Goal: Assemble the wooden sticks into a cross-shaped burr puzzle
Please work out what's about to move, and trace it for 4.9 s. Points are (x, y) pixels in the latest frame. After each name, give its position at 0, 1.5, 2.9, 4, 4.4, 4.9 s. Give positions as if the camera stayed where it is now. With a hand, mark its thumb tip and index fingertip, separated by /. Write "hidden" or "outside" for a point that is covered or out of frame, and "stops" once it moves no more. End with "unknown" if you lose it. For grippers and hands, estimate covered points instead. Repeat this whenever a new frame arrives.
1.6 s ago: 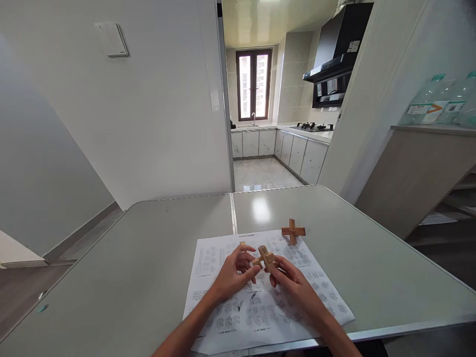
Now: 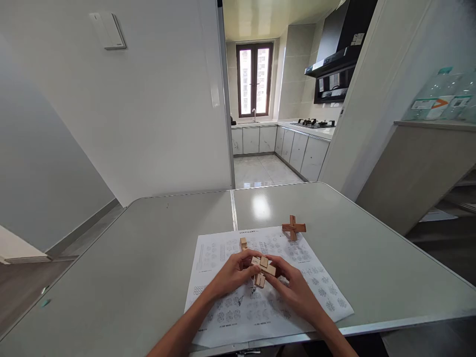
light wooden burr puzzle assembly: (262, 269) (237, 237) (253, 247) (250, 246) (251, 251) (252, 257)
notched light wooden stick: (244, 247) (244, 247) (263, 259) (248, 255) hidden hidden
left hand: (262, 267)/(265, 258) (233, 233)/(235, 229) (251, 248)/(254, 240) (247, 244)/(251, 238) (256, 263)/(254, 238) (262, 268)/(260, 244)
right hand: (266, 273)/(262, 259) (266, 272)/(261, 267) (271, 266)/(268, 259) (259, 251)/(256, 250) (261, 255)/(259, 252) (262, 257)/(255, 255)

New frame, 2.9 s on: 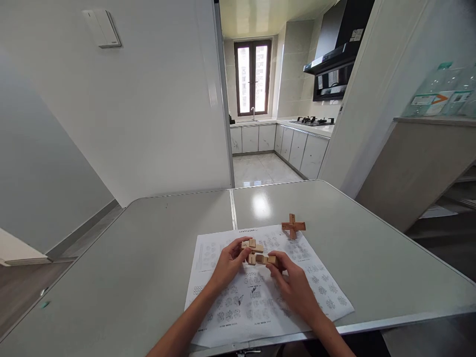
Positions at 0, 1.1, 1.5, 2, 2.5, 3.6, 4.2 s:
light wooden burr puzzle assembly: (252, 246) (250, 246) (251, 251) (251, 257) (254, 258) (261, 266) (304, 250)
notched light wooden stick: (261, 259) (252, 255) hidden hidden hidden hidden hidden
left hand: (251, 248)/(253, 239) (246, 244)/(250, 237) (255, 262)/(253, 237) (261, 267)/(259, 244) (266, 279)/(260, 244) (268, 284)/(265, 246) (260, 276)/(266, 262)
right hand: (270, 265)/(268, 258) (258, 250)/(255, 250) (260, 254)/(258, 251) (261, 256)/(255, 254) (264, 253)/(252, 259) (270, 258)/(269, 270) (312, 244)/(312, 251)

